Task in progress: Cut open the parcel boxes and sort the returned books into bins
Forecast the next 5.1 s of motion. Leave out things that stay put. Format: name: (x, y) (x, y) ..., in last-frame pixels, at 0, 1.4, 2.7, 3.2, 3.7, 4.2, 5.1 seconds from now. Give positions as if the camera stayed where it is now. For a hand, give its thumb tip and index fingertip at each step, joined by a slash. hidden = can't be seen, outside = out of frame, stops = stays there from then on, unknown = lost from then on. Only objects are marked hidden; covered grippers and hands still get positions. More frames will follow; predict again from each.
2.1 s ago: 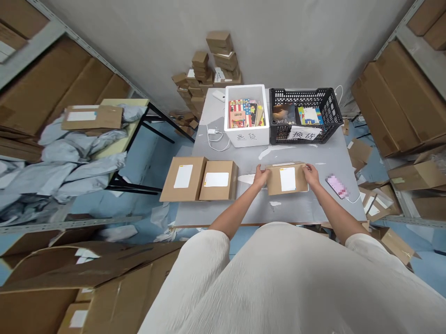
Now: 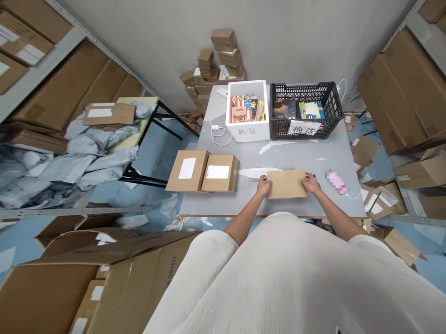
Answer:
small taped cardboard box with white labels: (286, 184) (287, 169) (292, 169) (282, 168) (272, 169) (280, 173) (281, 173)
left hand: (273, 182)/(266, 175) (284, 174)/(286, 166) (280, 175)/(282, 167) (295, 174)/(292, 165) (258, 170)/(257, 162) (264, 176)/(266, 172) (277, 181)/(279, 175)
right hand: (302, 181)/(303, 173) (306, 169)/(303, 167) (300, 173)/(303, 163) (305, 161)/(300, 161) (285, 175)/(287, 171) (294, 175)/(294, 171) (318, 191)/(321, 187)

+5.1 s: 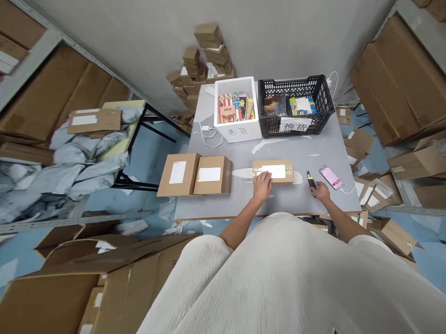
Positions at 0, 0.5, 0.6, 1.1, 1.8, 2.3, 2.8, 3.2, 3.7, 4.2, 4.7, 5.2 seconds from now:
black and yellow utility knife: (311, 183) (310, 180) (310, 180) (308, 164) (267, 170) (267, 170) (270, 171) (276, 170) (301, 168) (313, 171) (308, 169) (302, 169)
left hand: (270, 181)/(272, 174) (270, 181)/(271, 174) (270, 181)/(271, 174) (270, 181)/(272, 177) (263, 187)/(268, 177) (263, 188)/(268, 177) (263, 188)/(268, 176) (264, 187)/(268, 176) (263, 186)/(267, 176) (281, 180)/(282, 170) stops
right hand: (313, 187)/(315, 183) (310, 188)/(312, 184) (310, 188)/(312, 184) (307, 168)/(307, 167) (270, 171)/(270, 169) (270, 170)/(270, 169) (274, 171)/(274, 170) (279, 170)/(279, 170) (304, 169)/(303, 169) (315, 173)/(313, 173) (306, 172)/(306, 171) (301, 171)/(303, 173)

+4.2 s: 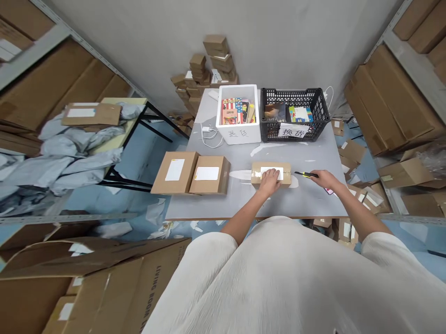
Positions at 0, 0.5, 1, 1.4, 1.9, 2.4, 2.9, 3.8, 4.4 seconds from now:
black and yellow utility knife: (309, 174) (304, 172) (298, 172) (305, 183) (303, 176) (299, 177) (308, 172) (287, 169) (298, 169)
left hand: (279, 183)/(280, 173) (280, 185)/(280, 175) (280, 186)/(280, 175) (280, 185)/(281, 175) (279, 173)/(283, 163) (280, 174)/(282, 163) (281, 174)/(282, 164) (267, 180)/(269, 174) (288, 179)/(281, 163)
right hand: (311, 177)/(309, 177) (303, 176)/(303, 175) (298, 174)/(300, 177) (302, 184)/(306, 187) (305, 176)/(303, 181) (299, 180)/(296, 175) (308, 176)/(308, 170) (286, 172)/(286, 170) (296, 171)/(298, 172)

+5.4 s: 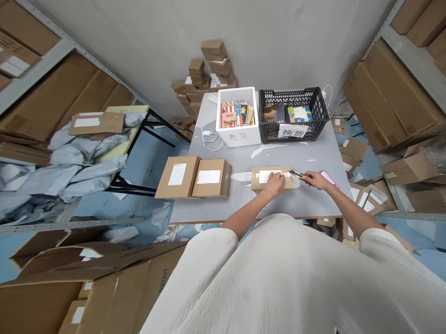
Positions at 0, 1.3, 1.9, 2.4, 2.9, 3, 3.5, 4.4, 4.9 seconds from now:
small taped cardboard box with white labels: (271, 177) (272, 178) (272, 178) (271, 178) (272, 178) (272, 177) (283, 184) (284, 183) (284, 171)
black and yellow utility knife: (302, 177) (304, 179) (300, 181) (308, 175) (295, 174) (293, 174) (306, 170) (309, 172) (297, 170)
left hand: (278, 189)/(285, 178) (278, 178)/(283, 167) (279, 179)/(284, 166) (279, 178)/(281, 169) (266, 191)/(257, 175) (265, 190)/(256, 174) (272, 177)/(264, 168) (267, 179)/(262, 172) (273, 186)/(278, 176)
right hand: (302, 177)/(303, 181) (306, 179)/(302, 180) (300, 184)/(296, 178) (308, 178)/(308, 174) (294, 178)/(295, 176) (293, 177)/(293, 175) (304, 172)/(305, 172) (306, 172)/(308, 173) unknown

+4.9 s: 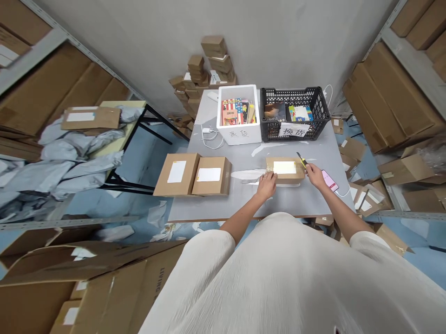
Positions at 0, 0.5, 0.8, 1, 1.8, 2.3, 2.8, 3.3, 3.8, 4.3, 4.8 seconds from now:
black and yellow utility knife: (297, 169) (285, 167) (282, 166) (282, 166) (286, 164) (297, 166) (315, 168) (321, 169) (319, 172) (312, 171) (323, 181)
left hand: (273, 185)/(279, 175) (274, 185)/(280, 174) (273, 185)/(279, 175) (273, 185)/(279, 175) (272, 185)/(278, 176) (272, 184)/(278, 175) (274, 184)/(279, 173) (285, 181)/(287, 171) (291, 182)/(292, 172) (291, 182)/(291, 172) (292, 179)/(293, 167)

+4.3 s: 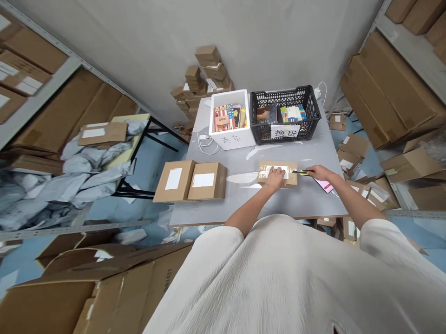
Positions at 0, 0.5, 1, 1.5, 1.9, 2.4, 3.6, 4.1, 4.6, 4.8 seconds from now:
small taped cardboard box with white labels: (277, 173) (277, 173) (279, 172) (279, 173) (279, 173) (279, 173) (270, 174) (267, 177) stops
black and yellow utility knife: (305, 173) (316, 182) (308, 179) (309, 175) (308, 167) (286, 163) (292, 166) (293, 179) (299, 176) (297, 175)
left hand: (284, 184)/(285, 174) (285, 181)/(286, 168) (280, 172)/(286, 163) (281, 172)/(285, 162) (282, 175)/(283, 165) (269, 185)/(272, 181) (280, 187)/(282, 169) (277, 189)/(282, 177) stops
right hand: (304, 174)/(306, 177) (310, 179)/(313, 183) (309, 182)/(306, 177) (310, 178)/(309, 173) (307, 171)/(308, 165) (288, 166)/(287, 163) (290, 169)/(292, 168) (288, 176)/(290, 178) (298, 179)/(299, 179) (297, 176)/(297, 175)

